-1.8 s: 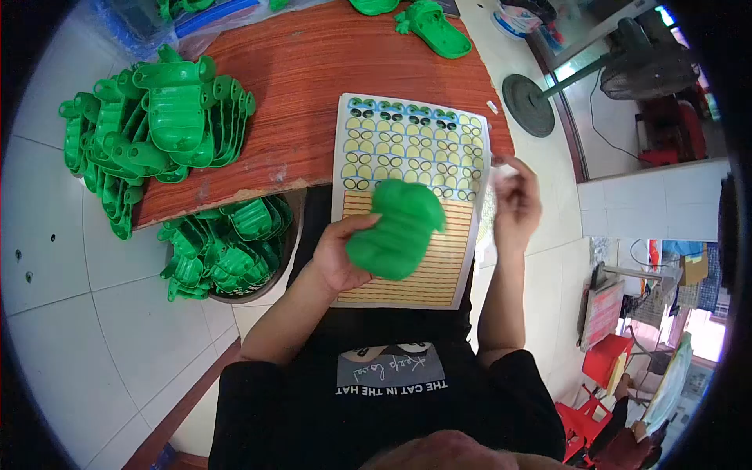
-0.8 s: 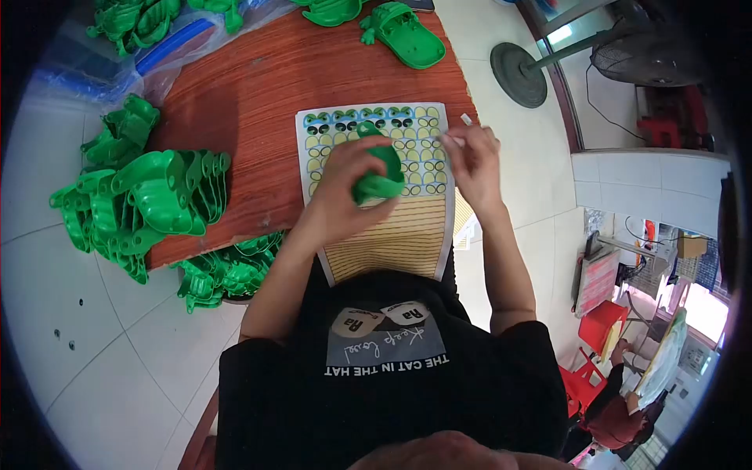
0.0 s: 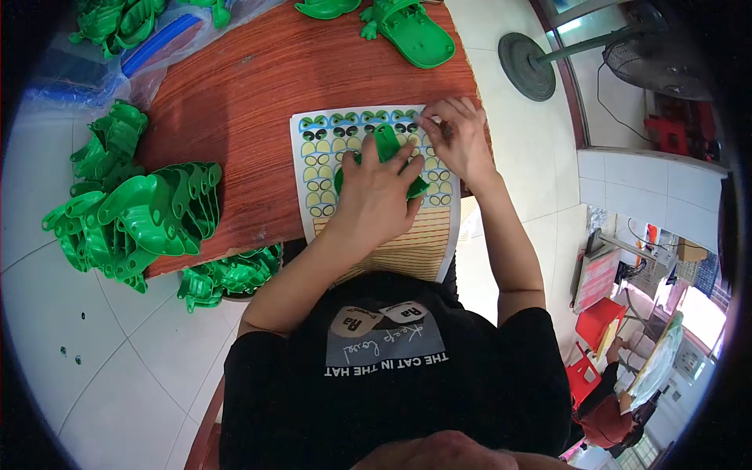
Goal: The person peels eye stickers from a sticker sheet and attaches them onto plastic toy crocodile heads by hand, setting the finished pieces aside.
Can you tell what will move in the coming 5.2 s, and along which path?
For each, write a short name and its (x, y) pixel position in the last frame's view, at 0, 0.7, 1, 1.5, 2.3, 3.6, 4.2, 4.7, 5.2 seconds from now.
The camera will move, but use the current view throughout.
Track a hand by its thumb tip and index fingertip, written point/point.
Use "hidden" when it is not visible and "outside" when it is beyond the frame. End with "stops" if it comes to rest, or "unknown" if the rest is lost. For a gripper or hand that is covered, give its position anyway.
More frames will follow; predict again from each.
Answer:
green plastic crocodile head: (384, 162) (383, 160) (344, 166) (360, 169) (385, 175) (383, 175) (390, 191) (381, 179) (378, 178)
small metal tweezers: (432, 122) (426, 127) (447, 163) (420, 189) (435, 116) (445, 132) (444, 168) (447, 112) (429, 149)
black oval nostril sticker: (411, 128) (409, 129) (420, 166) (391, 201) (404, 209) (410, 207) (418, 231) (405, 207) (402, 208)
blue and green eye sticker: (411, 115) (411, 115) (411, 115) (411, 115) (411, 115) (412, 131) (411, 173) (396, 162) (392, 161)
left hand: (416, 198)/(415, 157) (414, 194)/(411, 161) (304, 133)/(341, 115) (316, 135)/(357, 115) (358, 133)/(396, 133) (354, 133)/(396, 133) (355, 141)/(403, 143) (350, 139)/(392, 137) (347, 141)/(387, 136)
right hand: (426, 121)/(430, 117) (420, 124)/(431, 124) (418, 163)/(438, 161) (388, 203)/(413, 195) (422, 113)/(433, 110) (419, 132)/(436, 126) (414, 170)/(435, 164) (433, 110)/(440, 110) (414, 151)/(418, 144)

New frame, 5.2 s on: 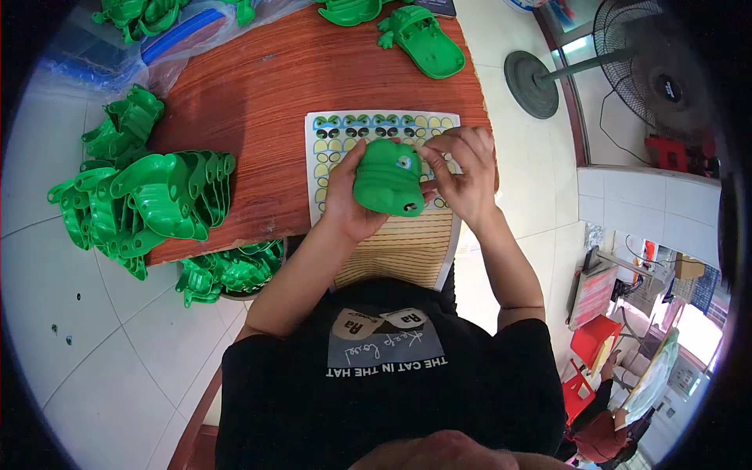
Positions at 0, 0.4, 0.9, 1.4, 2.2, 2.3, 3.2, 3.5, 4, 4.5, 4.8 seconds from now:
green plastic crocodile head: (389, 177) (395, 186) (385, 180) (392, 191) (392, 194) (392, 194) (387, 182) (385, 179) (392, 176) stops
small metal tweezers: (438, 152) (437, 163) (467, 169) (442, 174) (440, 175) (440, 175) (429, 133) (427, 129) (429, 191) (454, 145) (465, 125)
black oval nostril sticker: (410, 207) (420, 222) (406, 208) (416, 226) (415, 230) (415, 230) (403, 210) (402, 206) (409, 206) (415, 206) (419, 206)
blue and green eye sticker: (403, 162) (406, 167) (411, 174) (415, 181) (413, 180) (414, 180) (404, 169) stops
black oval nostril sticker: (409, 132) (409, 132) (409, 132) (409, 132) (409, 132) (409, 132) (409, 132) (406, 132) (399, 165) (390, 205) (385, 203)
left hand: (361, 141)/(399, 138) (367, 142)/(408, 142) (359, 142)/(397, 142) (364, 145)/(404, 148) (366, 146)/(406, 151) (366, 148)/(407, 152) (362, 142)/(401, 143) stops
right hand: (424, 154)/(429, 146) (420, 168)/(428, 157) (440, 169)/(462, 163) (420, 179)/(434, 170) (420, 178)/(434, 171) (419, 178)/(434, 169) (421, 128)/(427, 125) (416, 130)/(426, 126) (402, 197)/(422, 192) (405, 192)/(428, 174) (450, 122)/(458, 122)

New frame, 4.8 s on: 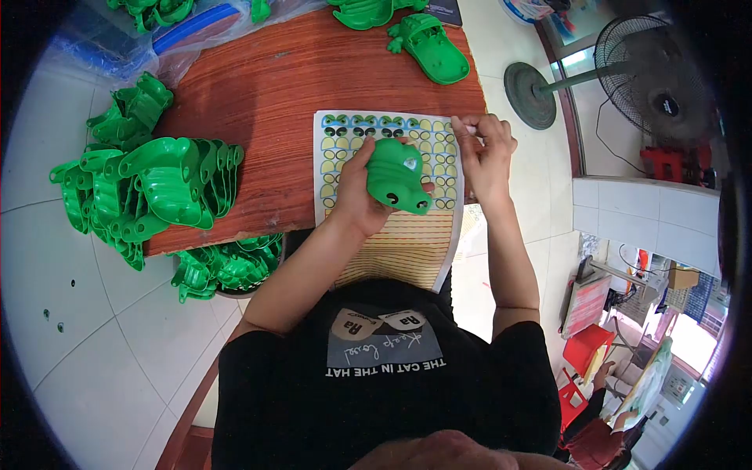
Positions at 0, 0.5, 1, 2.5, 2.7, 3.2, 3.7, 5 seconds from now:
green plastic crocodile head: (397, 176) (398, 176) (396, 173) (403, 184) (401, 184) (409, 188) (465, 207) (476, 309)
small metal tweezers: (469, 128) (442, 121) (430, 114) (435, 154) (433, 156) (444, 142) (508, 273) (507, 375)
black oval nostril sticker: (423, 204) (417, 203) (413, 198) (432, 218) (431, 218) (437, 228) (488, 246) (484, 336)
blue and green eye sticker: (410, 163) (415, 165) (414, 163) hidden hidden hidden (482, 196) (488, 310)
black oval nostril sticker: (392, 199) (388, 192) (382, 187) (400, 206) (398, 207) (409, 221) (467, 256) hidden
blue and green eye sticker: (414, 122) (414, 122) (414, 121) (401, 159) (399, 160) (432, 177) (466, 196) (477, 328)
left hand: (369, 135)/(407, 139) (375, 136)/(413, 142) (372, 135)/(410, 139) (374, 140)/(413, 146) (372, 138)/(414, 145) (380, 137)/(423, 145) (434, 156)/(483, 168) (465, 280)/(498, 286)
right hand: (455, 125)/(462, 126) (432, 121)/(439, 118) (421, 116)/(429, 113) (409, 158)/(428, 151) (407, 160)/(425, 152) (417, 151)/(441, 136) (481, 254)/(500, 239) (488, 370)/(501, 366)

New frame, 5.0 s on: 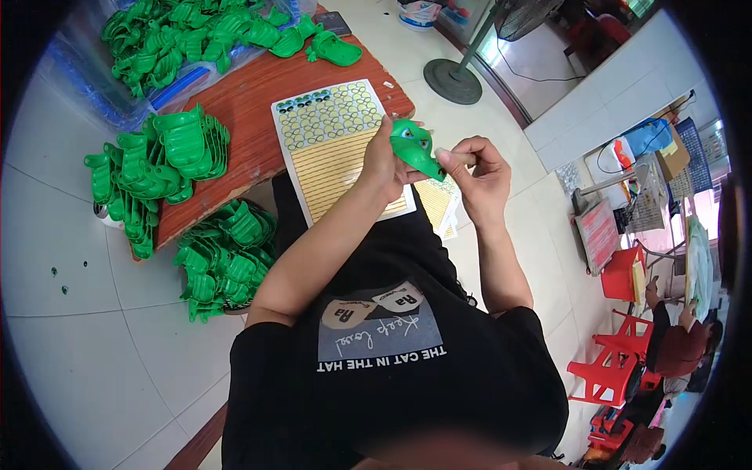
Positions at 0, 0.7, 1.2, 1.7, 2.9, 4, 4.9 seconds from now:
green plastic crocodile head: (415, 148) (404, 143) (404, 143) (404, 141) (241, 288) (192, 293) hidden
small metal tweezers: (463, 159) (441, 161) (447, 160) (440, 161) hidden (425, 183) (428, 126)
left hand: (383, 116)/(419, 123) (378, 113)/(412, 121) (376, 114)/(411, 120) (375, 115)/(408, 124) (210, 289)/(229, 268) (191, 285)/(177, 289) (407, 186)/(509, 116)
right hand: (438, 157)/(451, 154) (418, 160)/(434, 157) (424, 156)/(440, 156) (414, 160)/(435, 157) (409, 191)/(423, 179) (426, 186)/(425, 180) (428, 115)/(414, 119)

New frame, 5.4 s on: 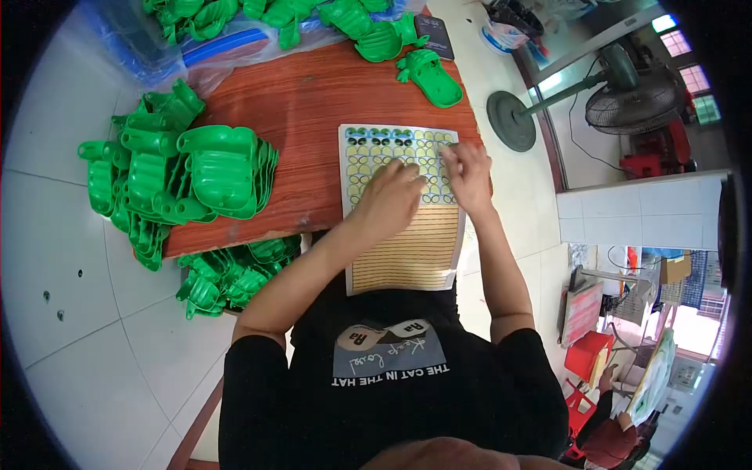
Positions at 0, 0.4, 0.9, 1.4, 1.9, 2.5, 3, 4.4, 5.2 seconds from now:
green plastic crocodile head: (347, 16) (347, 16) (347, 16) (347, 16) (346, 23) (368, 101) (395, 131) (379, 180) (376, 181)
small metal tweezers: (463, 184) (427, 141) (427, 142) (429, 140) (469, 180) (486, 193) (503, 186) (455, 155) (416, 133)
black oval nostril sticker: (408, 142) (408, 142) (408, 142) (408, 141) (447, 180) hidden hidden (397, 203) (395, 206)
left hand: (418, 198)/(419, 184) (414, 186)/(410, 165) (415, 187)/(410, 166) (413, 185)/(409, 171) (364, 63)/(364, 59) (379, 107)/(363, 63) (397, 113)/(412, 89) (364, 167)/(380, 144) (361, 170)/(376, 146)
right hand: (442, 156)/(449, 149) (418, 137)/(423, 136) (419, 140)/(424, 139) (414, 136)/(426, 134) (452, 178)/(462, 177) (470, 188)/(480, 189) (482, 181)/(495, 180) (438, 155)/(448, 153) (409, 135)/(413, 132)

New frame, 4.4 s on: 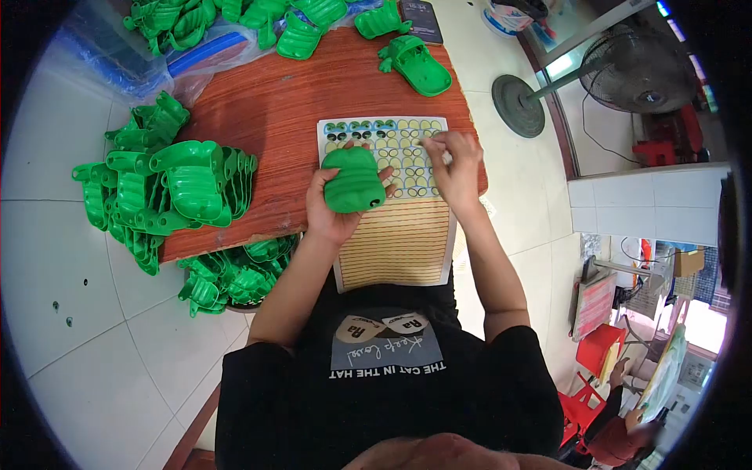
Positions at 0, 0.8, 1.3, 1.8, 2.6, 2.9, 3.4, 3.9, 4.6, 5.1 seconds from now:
green plastic crocodile head: (353, 180) (349, 180) (348, 169) (360, 167) (372, 168) (372, 169) (372, 169) (374, 167) (371, 179) (370, 178)
small metal tweezers: (439, 147) (398, 126) (401, 137) (401, 182) (408, 121) (408, 118) (409, 116) (401, 125) (421, 158) (416, 157)
black oval nostril sticker: (375, 203) (374, 206) (385, 190) (389, 191) (395, 193) (394, 194) (393, 192) (396, 191) (398, 208) (397, 207)
black oval nostril sticker: (381, 134) (381, 134) hidden hidden (368, 186) (367, 187) (367, 186) (368, 184) (366, 198) (370, 198)
blue and green eye sticker: (391, 125) (391, 125) (391, 125) (391, 125) (391, 125) (391, 125) (391, 125) (388, 124) (393, 165) (389, 167)
left hand: (336, 168)/(355, 141) (334, 170)/(353, 143) (335, 158)/(352, 135) (354, 154)/(370, 134) (362, 156)/(387, 141) (362, 156)/(387, 140) (361, 156)/(386, 140) (360, 155)/(386, 140) (360, 160)/(394, 146) (360, 160)/(388, 147)
right hand: (421, 148)/(431, 145) (391, 128)/(395, 124) (377, 143)/(395, 140) (376, 193)/(394, 183) (400, 120)/(405, 118) (398, 117)/(405, 116) (398, 117)/(406, 117) (391, 121)/(400, 119) (399, 165)/(412, 160) (404, 156)/(414, 153)

